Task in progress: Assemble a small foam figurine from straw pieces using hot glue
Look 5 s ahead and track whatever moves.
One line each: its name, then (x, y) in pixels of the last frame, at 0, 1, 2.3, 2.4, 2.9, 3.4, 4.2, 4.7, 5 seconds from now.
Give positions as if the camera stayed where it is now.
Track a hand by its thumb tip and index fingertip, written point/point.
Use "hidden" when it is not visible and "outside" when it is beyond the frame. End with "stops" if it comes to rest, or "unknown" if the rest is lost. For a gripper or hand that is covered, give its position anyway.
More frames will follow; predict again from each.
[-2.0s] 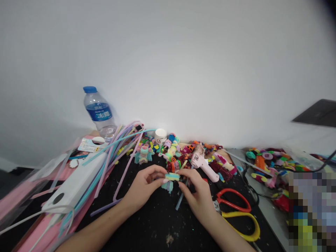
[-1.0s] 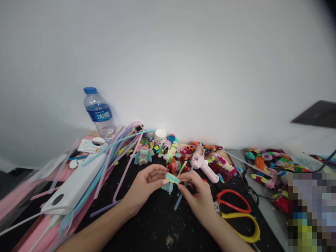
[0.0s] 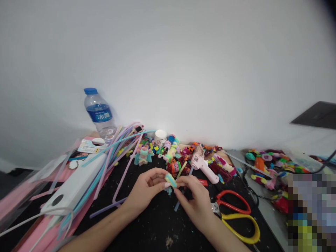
small blue, yellow and pink figurine piece: (171, 181) (162, 169) (169, 181) (169, 181) (169, 180) (167, 178) (166, 176) (169, 181) (169, 181)
pink hot glue gun: (202, 163) (200, 162) (200, 187) (200, 187) (200, 188) (198, 189) (198, 190) (200, 187) (200, 186)
left hand: (170, 184)/(169, 175) (161, 169)/(161, 161) (170, 180)/(170, 172) (170, 180)/(170, 172) (169, 179)/(170, 172) (168, 176)/(169, 170) (166, 175)/(167, 168) (169, 179)/(170, 173) (169, 180)/(171, 174)
right hand: (176, 188)/(175, 185) (205, 172)/(208, 160) (193, 194)/(198, 196) (194, 195)/(197, 196) (192, 195)/(200, 196) (192, 197)/(193, 196) (192, 198)/(193, 197) (193, 194)/(203, 197) (193, 193)/(202, 195)

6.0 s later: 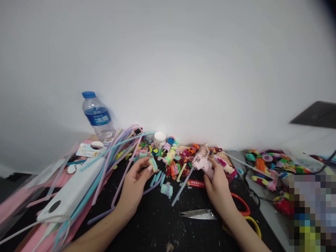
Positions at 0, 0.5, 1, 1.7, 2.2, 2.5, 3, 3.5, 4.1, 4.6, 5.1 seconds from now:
small blue, yellow and pink figurine piece: (153, 165) (150, 163) (144, 160) (158, 169) (168, 181) (170, 183) (170, 183) (170, 183) (171, 185) (170, 187) (166, 175)
short blue fuzzy strip: (158, 176) (158, 176) (165, 177) (176, 177) (177, 180) (174, 181) (172, 182) (173, 183) (173, 184) (172, 187) (176, 182)
left hand: (151, 166)/(151, 158) (149, 165)/(149, 157) (143, 161)/(142, 153) (156, 169)/(156, 161) (168, 181)/(167, 174) (169, 185)/(169, 178) (170, 185)/(168, 178) (170, 185)/(168, 178) (171, 186)/(169, 179) (171, 186)/(169, 181) (164, 175)/(162, 171)
right hand: (206, 174)/(208, 160) (165, 190)/(169, 193) (154, 177)/(152, 180) (184, 181)/(176, 178) (186, 185)/(180, 183) (183, 187)/(178, 187) (178, 184)/(178, 190) (178, 184)/(180, 191) (182, 188)/(172, 182) (180, 191)/(171, 184) (186, 184)/(179, 177)

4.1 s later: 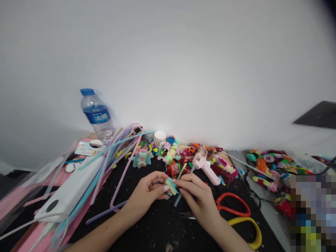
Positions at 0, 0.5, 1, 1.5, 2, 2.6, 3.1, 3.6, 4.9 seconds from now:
small blue, yellow and pink figurine piece: (171, 185) (170, 187) (166, 175) (160, 170) (161, 170) (162, 174) (159, 171) (160, 171) (163, 178)
pink hot glue gun: (203, 164) (203, 164) (203, 164) (203, 164) (203, 164) (203, 164) (203, 164) (201, 161) (193, 179)
short blue fuzzy strip: (173, 185) (172, 187) (177, 183) (176, 180) (176, 178) (178, 187) (166, 197) (165, 204) (165, 204)
left hand: (171, 186)/(169, 179) (170, 187)/(169, 181) (164, 175)/(162, 171) (158, 170)/(156, 164) (158, 170)/(157, 163) (162, 173)/(161, 166) (158, 169)/(156, 163) (159, 170)/(157, 163) (163, 175)/(163, 170)
right hand: (182, 188)/(172, 183) (180, 192)/(171, 185) (186, 184)/(179, 177) (179, 185)/(172, 180) (183, 182)/(179, 180) (179, 189)/(174, 187) (173, 202)/(163, 192) (203, 172)/(206, 157) (187, 186)/(190, 189)

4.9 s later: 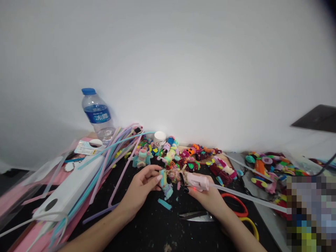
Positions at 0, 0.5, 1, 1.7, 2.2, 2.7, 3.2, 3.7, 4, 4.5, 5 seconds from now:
small blue, yellow and pink figurine piece: (163, 178) (161, 177) (160, 175) (162, 178) (160, 175) (161, 177) (160, 176) (160, 176) (161, 177) (161, 176) (158, 172)
pink hot glue gun: (192, 180) (191, 181) (189, 183) (191, 181) (189, 184) (190, 181) (188, 184) (189, 182) (190, 181) (189, 182) (202, 167)
left hand: (162, 175)/(162, 170) (162, 174)/(161, 169) (160, 172)/(160, 167) (162, 175)/(162, 170) (160, 172)/(161, 168) (162, 174)/(162, 170) (161, 173)/(162, 168) (162, 174)/(160, 169) (162, 174)/(160, 170) (161, 173)/(160, 169) (158, 170)/(156, 165)
right hand: (186, 186)/(189, 190) (186, 187)/(190, 193) (185, 193)/(188, 194) (186, 187)/(190, 192) (185, 193)/(192, 195) (186, 187)/(191, 192) (185, 191)/(193, 195) (186, 188)/(193, 194) (187, 187)/(193, 193) (186, 188)/(193, 194) (198, 174)/(198, 162)

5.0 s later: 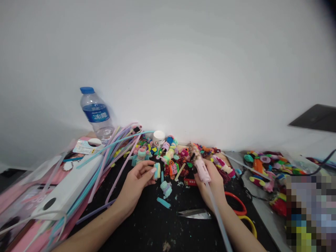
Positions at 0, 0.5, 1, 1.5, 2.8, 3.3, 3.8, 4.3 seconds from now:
small blue, yellow and pink figurine piece: (156, 171) (155, 170) (155, 170) (159, 171) (170, 184) (170, 184) (171, 184) (170, 181)
short blue fuzzy strip: (164, 202) (164, 202) (162, 201) (172, 185) stops
left hand: (157, 168)/(155, 164) (155, 168)/(154, 163) (155, 168)/(154, 163) (158, 169)/(155, 164) (169, 187)/(163, 181) (169, 188)/(163, 182) (171, 192)/(164, 182) (167, 184)/(161, 178)
right hand: (197, 173)/(197, 161) (203, 168)/(206, 157) (172, 201)/(172, 198) (179, 189)/(175, 189) (179, 185)/(178, 190) (178, 185)/(180, 188) (180, 185)/(183, 187) (188, 181)/(189, 178)

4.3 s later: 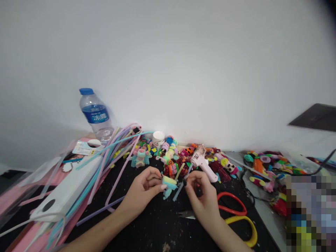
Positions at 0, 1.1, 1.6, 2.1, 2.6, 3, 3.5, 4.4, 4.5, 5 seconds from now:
small blue, yellow and pink figurine piece: (169, 181) (160, 169) (162, 172) (161, 170) (160, 170) (162, 171) (160, 170) (160, 170) (160, 170) (159, 167)
pink hot glue gun: (201, 162) (206, 166) (188, 185) (188, 180) (189, 180) (187, 185) (188, 180) (188, 181) (188, 180) (195, 170)
short blue fuzzy strip: (170, 185) (161, 172) (163, 175) (161, 173) (161, 172) (163, 173) (161, 173) (161, 173) (161, 172) (160, 170)
left hand: (166, 185)/(160, 178) (158, 174)/(155, 165) (159, 178)/(156, 167) (157, 176)/(154, 166) (157, 175)/(154, 166) (158, 177)/(156, 167) (157, 176)/(154, 166) (157, 176)/(154, 166) (157, 176)/(153, 166) (156, 172)/(151, 164)
right hand: (188, 182)/(188, 178) (199, 171)/(197, 167) (182, 190)/(186, 191) (184, 186)/(190, 190) (184, 185)/(191, 190) (182, 190)/(188, 194) (184, 185)/(191, 191) (183, 187)/(190, 191) (184, 185)/(191, 191) (193, 176)/(192, 169)

